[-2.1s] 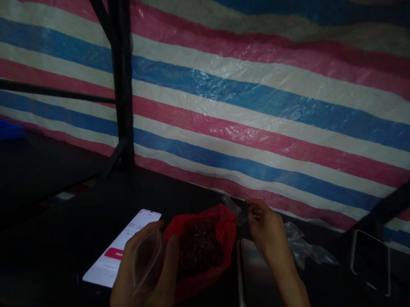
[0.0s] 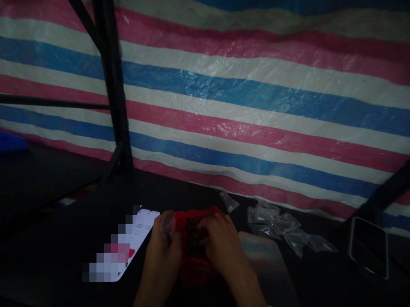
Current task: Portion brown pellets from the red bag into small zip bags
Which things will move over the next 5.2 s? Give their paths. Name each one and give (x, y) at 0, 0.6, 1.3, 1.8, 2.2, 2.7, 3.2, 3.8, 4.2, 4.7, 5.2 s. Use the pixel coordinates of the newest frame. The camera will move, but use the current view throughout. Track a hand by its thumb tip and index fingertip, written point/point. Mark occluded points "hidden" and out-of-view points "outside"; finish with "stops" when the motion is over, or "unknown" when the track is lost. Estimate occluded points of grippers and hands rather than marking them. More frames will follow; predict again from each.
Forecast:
small clear zip bag: (168, 227) (195, 231) (194, 236) (162, 227) (167, 231) (160, 230) (177, 234) (206, 235) (195, 233) (198, 228) (162, 254)
small clear plastic scoop cup: (201, 234) (211, 224) (203, 228) (203, 225) (198, 229) (199, 236) (217, 231) (216, 228) (206, 224) (207, 218) (206, 243)
left hand: (181, 223)/(176, 213) (189, 229)/(192, 212) (203, 234)/(200, 222) (175, 220)/(170, 214) (182, 236)/(175, 222) (178, 228)/(173, 216) (184, 223)/(178, 217) (210, 231)/(208, 216) (207, 230)/(197, 216) (204, 230)/(202, 209) (178, 246)/(170, 230)
right hand: (208, 241)/(196, 229) (218, 233)/(206, 217) (220, 236)/(189, 225) (214, 233)/(195, 220) (211, 238)/(194, 221) (207, 245)/(190, 229) (220, 238)/(207, 223) (228, 239)/(206, 221) (225, 229)/(195, 217) (221, 219)/(195, 208) (222, 251)/(200, 238)

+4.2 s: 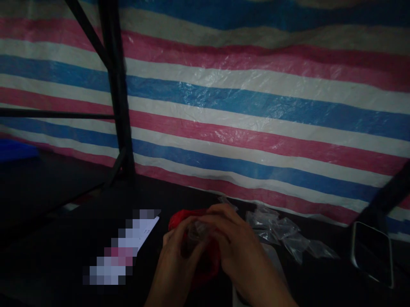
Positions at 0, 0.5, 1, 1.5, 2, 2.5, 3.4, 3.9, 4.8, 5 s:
small clear zip bag: (192, 238) (195, 233) (160, 258) (163, 277) (176, 264) (195, 222) (201, 227) (165, 217) (166, 237) (165, 233)
small clear plastic scoop cup: (201, 228) (202, 222) (203, 247) (201, 252) (194, 241) (221, 205) (206, 213) (202, 221) (194, 236) (196, 232)
left hand: (203, 234)/(195, 221) (200, 234)/(199, 214) (174, 249)/(167, 234) (182, 266)/(169, 245) (181, 251)/(173, 235) (202, 211)/(203, 206) (199, 232)/(200, 210) (170, 203)/(167, 199) (173, 213)/(175, 224) (177, 221)/(180, 217)
right hand: (220, 233)/(190, 221) (216, 222)/(190, 212) (218, 256)/(197, 243) (209, 261)/(191, 248) (204, 250)/(190, 235) (222, 210)/(219, 199) (210, 218)/(198, 204) (213, 241)/(195, 226) (203, 245)/(186, 232) (205, 238)/(192, 225)

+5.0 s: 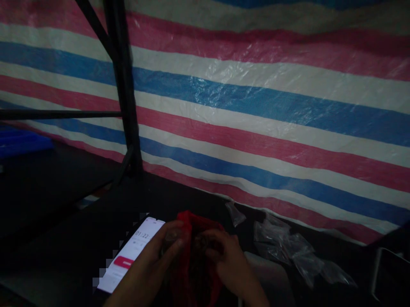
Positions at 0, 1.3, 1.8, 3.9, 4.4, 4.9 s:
small clear zip bag: (171, 246) (182, 244) (187, 247) (277, 302) (277, 302) (273, 303)
left hand: (184, 238)/(187, 230) (186, 243)/(181, 222) (192, 247)/(175, 221) unknown
right hand: (212, 252)/(198, 236) (217, 254)/(198, 240) (200, 246)/(194, 248) (315, 274)/(303, 265) (301, 264)/(291, 259) (269, 285)/(278, 264)

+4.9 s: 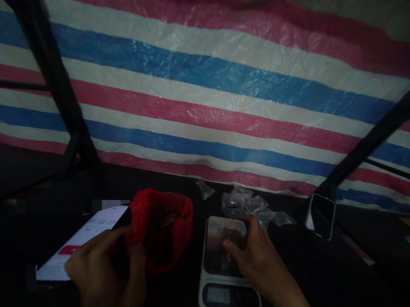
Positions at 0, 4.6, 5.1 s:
small clear zip bag: (231, 249) (176, 223) (217, 222)
right hand: (226, 236)/(237, 220) (182, 235)/(169, 210) (216, 231)/(216, 203)

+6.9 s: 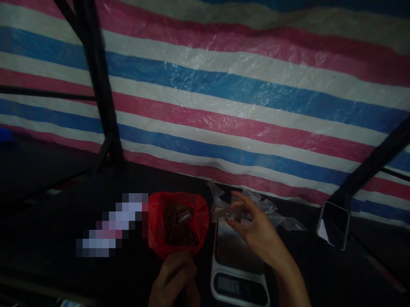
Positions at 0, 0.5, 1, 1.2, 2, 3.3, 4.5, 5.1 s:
small clear zip bag: (227, 211) (193, 221) (233, 226) (235, 232) (239, 234) (148, 239) (164, 234) (139, 228)
small clear plastic scoop cup: (184, 217) (184, 217) (184, 217) (184, 217) (184, 217) (185, 221) (173, 217) (175, 223)
right hand: (228, 219)/(226, 194) (202, 227)/(194, 194) (237, 229)/(235, 203) (247, 239)/(243, 208) (245, 246)/(238, 214) (196, 231)/(178, 218) (188, 215)/(162, 207) (182, 232)/(167, 220)

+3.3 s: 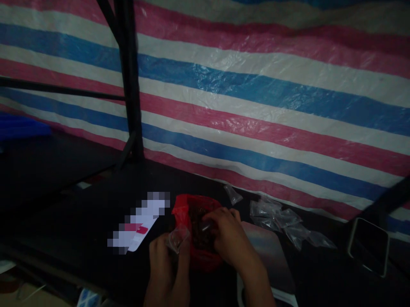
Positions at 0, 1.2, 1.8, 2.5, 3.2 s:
small clear zip bag: (177, 241) (191, 237) (168, 229) (187, 234) (180, 231)
small clear plastic scoop cup: (207, 225) (204, 222) (199, 226) (202, 220) (206, 210)
left hand: (182, 236)/(180, 237) (199, 237)/(191, 223) (181, 219)/(177, 218) (194, 233)/(188, 220) (186, 231)/(183, 217)
right hand: (219, 237)/(201, 221) (218, 221)/(195, 211) (206, 236)/(191, 223) (212, 226)/(196, 213) (214, 220)/(204, 202)

